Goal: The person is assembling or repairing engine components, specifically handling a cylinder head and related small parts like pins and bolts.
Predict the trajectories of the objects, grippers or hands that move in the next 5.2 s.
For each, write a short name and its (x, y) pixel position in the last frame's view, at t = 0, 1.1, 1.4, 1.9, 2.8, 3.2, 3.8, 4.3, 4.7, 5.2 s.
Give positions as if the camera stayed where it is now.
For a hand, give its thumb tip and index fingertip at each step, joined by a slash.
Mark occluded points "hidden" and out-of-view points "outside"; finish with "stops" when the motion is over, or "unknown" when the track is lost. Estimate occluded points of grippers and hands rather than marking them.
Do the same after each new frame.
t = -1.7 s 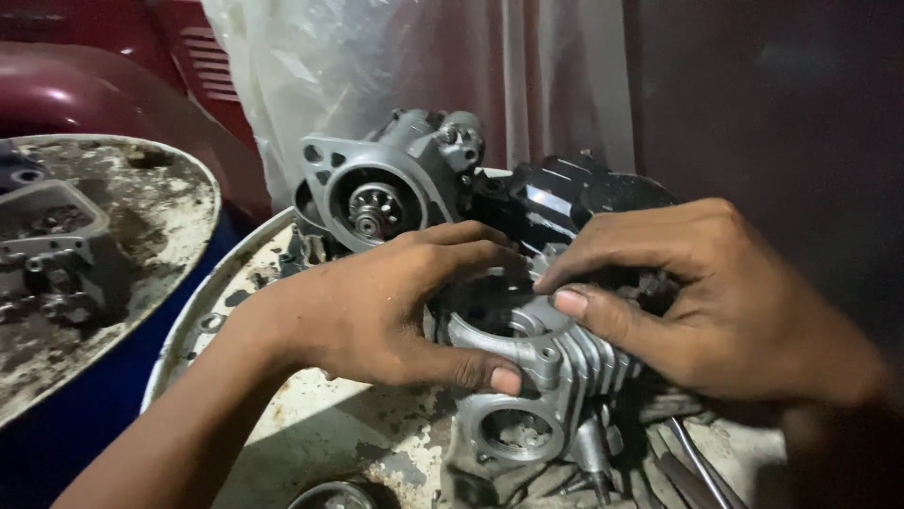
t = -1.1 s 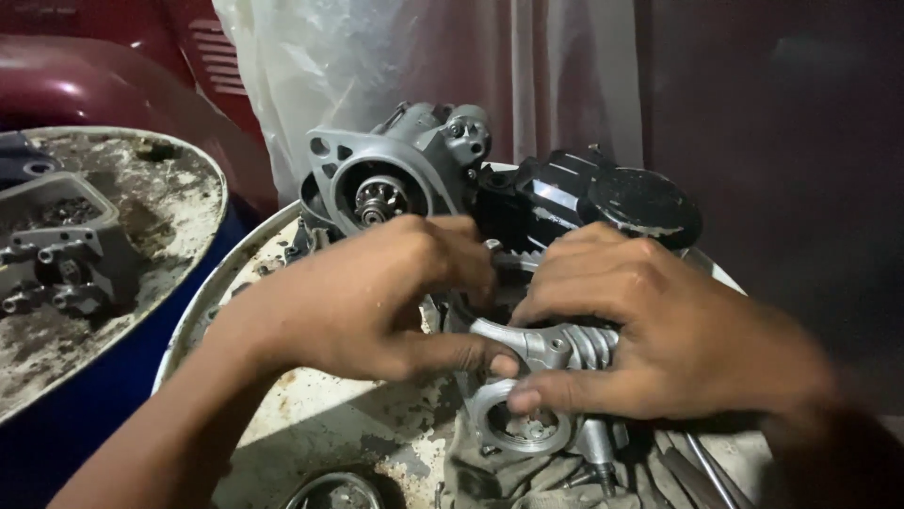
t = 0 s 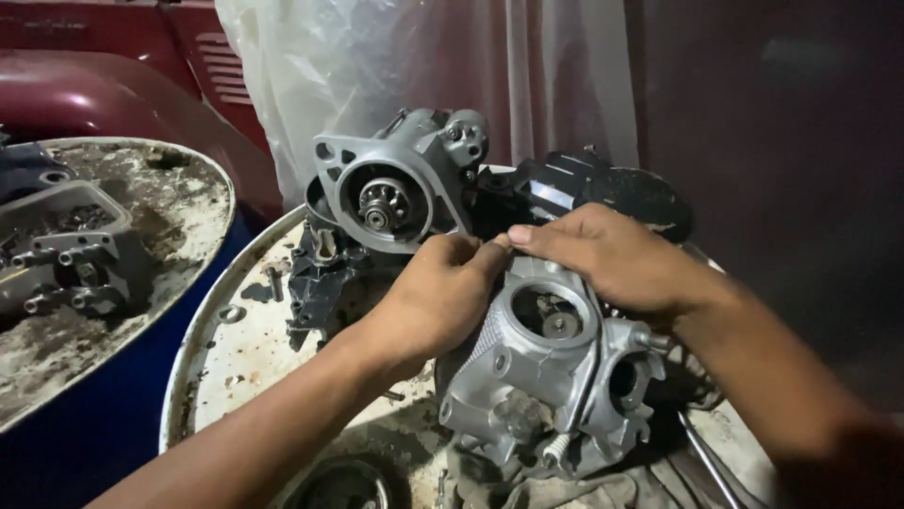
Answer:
silver finned cylinder head: (548, 361) (550, 345) (555, 332) (535, 332) (551, 326) stops
grey starter motor: (403, 175) (403, 175) (403, 175) (403, 175) (403, 175) (403, 175) (403, 175) (379, 178) stops
black metal bracket: (332, 280) (332, 280) (332, 280) (332, 280) (332, 280) (332, 280) (346, 279) (331, 284) (353, 286) (362, 284)
left hand: (509, 234)/(510, 288) (514, 295)/(505, 307) (484, 296)/(455, 314) (484, 323)/(442, 321) (249, 229)/(250, 227) (241, 263)/(233, 274) (327, 307)/(315, 268) (252, 260)/(276, 254) (322, 262)/(329, 245) (325, 278)/(331, 251)
right hand: (509, 234)/(508, 289) (524, 347)/(562, 323) (532, 353)/(554, 333) (542, 388)/(601, 380) outside outside outside outside outside outside

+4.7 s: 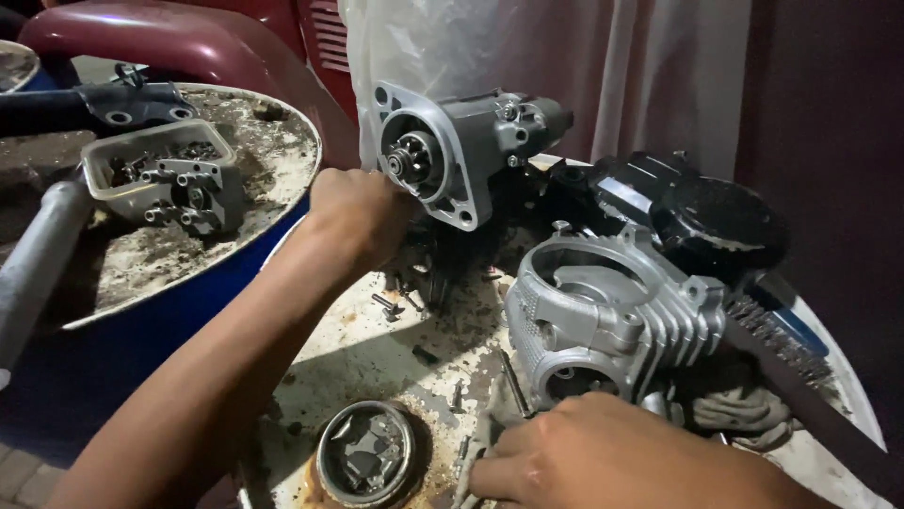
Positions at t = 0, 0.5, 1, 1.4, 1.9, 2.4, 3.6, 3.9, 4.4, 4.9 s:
silver finned cylinder head: (610, 320) (610, 320) (610, 320) (610, 320) (610, 320) (610, 320) (613, 339) stops
black metal bracket: (421, 247) (430, 246) (377, 209) stops
short steel bolt: hidden hidden hidden hidden (645, 277) (656, 291) (642, 303) stops
left hand: (394, 224)/(401, 210) (393, 240)/(402, 216) (404, 238)/(398, 236) (438, 278)/(407, 293) (638, 285)/(623, 305) (653, 300)/(653, 317) (605, 273)/(598, 267) (602, 274)/(604, 264) stops
right hand: outside outside outside/(549, 507) outside/(501, 456) (656, 291)/(635, 262) (664, 295)/(645, 284) (640, 300)/(641, 293) (628, 311)/(668, 315) (653, 307)/(624, 298) (653, 300)/(621, 299)

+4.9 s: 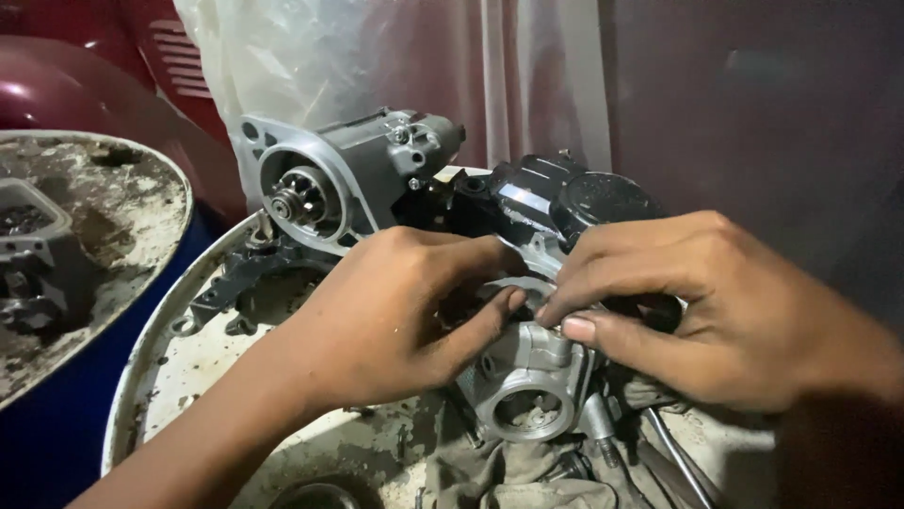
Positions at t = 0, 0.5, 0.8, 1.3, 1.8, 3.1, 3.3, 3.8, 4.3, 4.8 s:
silver finned cylinder head: (534, 358) (535, 359) (537, 357) (550, 350) (513, 358) (516, 370) (516, 368) (509, 367) (513, 361) (511, 357)
left hand: (515, 307)/(518, 290) (517, 306)/(516, 296) (518, 308)/(514, 295) (523, 307)/(506, 310) (472, 271)/(470, 287) (253, 286)/(259, 300) (269, 302)/(284, 299) (269, 309)/(292, 287) (282, 313)/(299, 301) (267, 293)/(303, 256)
right hand: (568, 324)/(539, 326) (562, 338)/(549, 335) (568, 331)/(555, 329) (589, 259)/(585, 276) (550, 319)/(542, 309) (504, 349)/(485, 307) (505, 349)/(481, 306) (504, 354)/(479, 309) (505, 358)/(476, 305) (506, 358)/(476, 301)

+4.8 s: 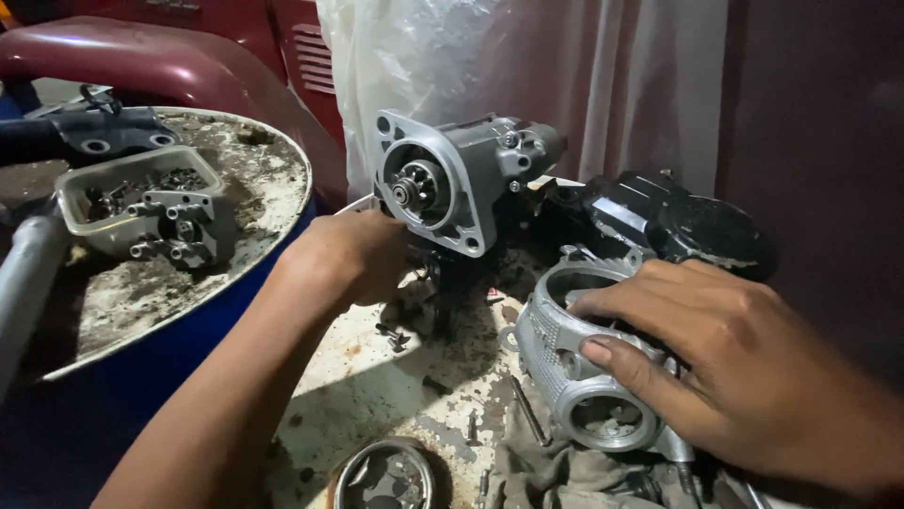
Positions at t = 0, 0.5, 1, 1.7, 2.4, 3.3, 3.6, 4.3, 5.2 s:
silver finned cylinder head: (605, 353) (597, 354) (620, 377) (679, 360) (685, 353) (649, 377) (628, 389) (651, 380) (651, 380)
left hand: (373, 266)/(404, 239) (415, 288)/(391, 271) (410, 320)/(414, 279) (386, 281)/(383, 305) (491, 316)/(491, 336) (502, 334)/(497, 331) (503, 328)/(508, 322) (550, 224)/(551, 232) (662, 325)/(667, 322)
right hand: (594, 356)/(569, 299) (593, 358)/(569, 302) (661, 419)/(697, 414) (764, 343)/(766, 356) (728, 313)/(749, 325) (636, 369)/(739, 361) (598, 409)/(681, 409) (678, 305)/(664, 315) (658, 348)/(660, 317)

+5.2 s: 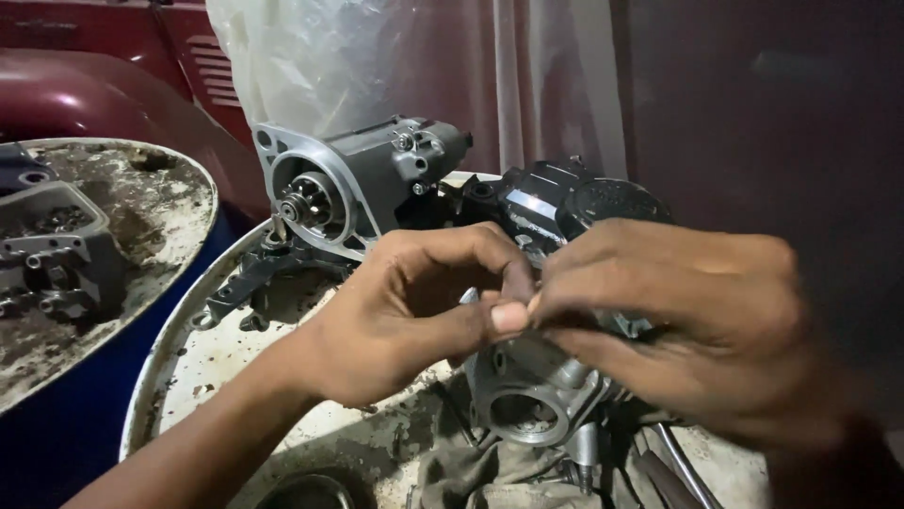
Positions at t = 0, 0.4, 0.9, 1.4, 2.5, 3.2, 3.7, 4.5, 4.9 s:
silver finned cylinder head: (544, 368) (559, 357) (504, 340) (508, 331) (517, 336) (514, 330) stops
small silver pin: (534, 305) (596, 289) (494, 297) (505, 279) (516, 275) (512, 283) (508, 280) stops
left hand: (519, 319)/(529, 314) (530, 429)/(543, 292) (470, 393)/(514, 279) (485, 378)/(506, 287) (516, 301)/(514, 301) (506, 299)/(509, 305) (499, 296)/(509, 300) (498, 292)/(505, 304) (503, 290)/(503, 304)
right hand: (526, 341)/(520, 310) (588, 311)/(575, 282) (490, 322)/(490, 289) (507, 301)/(507, 278) (528, 281)/(503, 259) (519, 289)/(494, 270) (513, 278)/(506, 278) (517, 279)/(499, 272) (511, 282)/(504, 271)

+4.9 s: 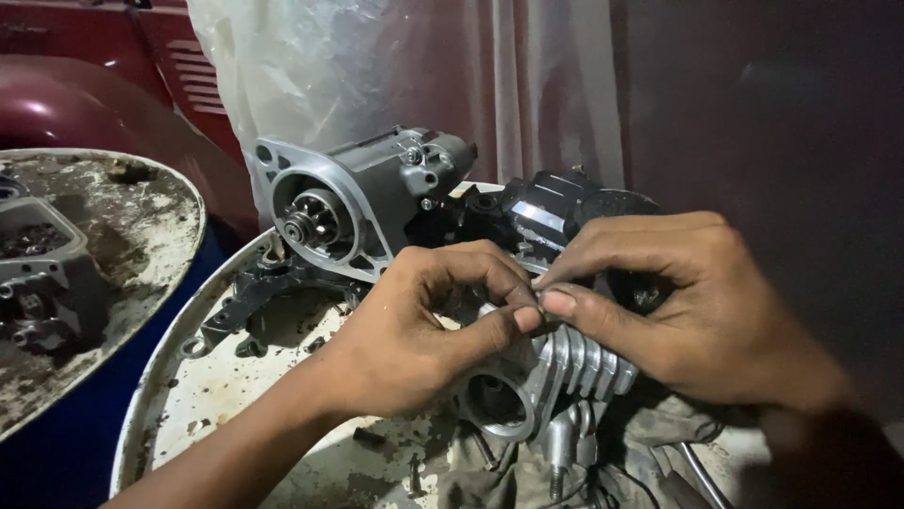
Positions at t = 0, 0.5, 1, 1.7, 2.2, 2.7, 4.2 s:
left hand: (537, 316)/(535, 330) (545, 326)/(544, 330) (546, 326)/(544, 333) (543, 323)/(553, 324) (534, 312)/(543, 323) (541, 322)/(539, 330) (537, 325)/(544, 334)
right hand: (545, 307)/(536, 295) (558, 315)/(538, 286) (567, 310)/(522, 301) (561, 317)/(523, 302) (555, 308)/(530, 296) (543, 310)/(529, 295) (555, 310)/(531, 287)

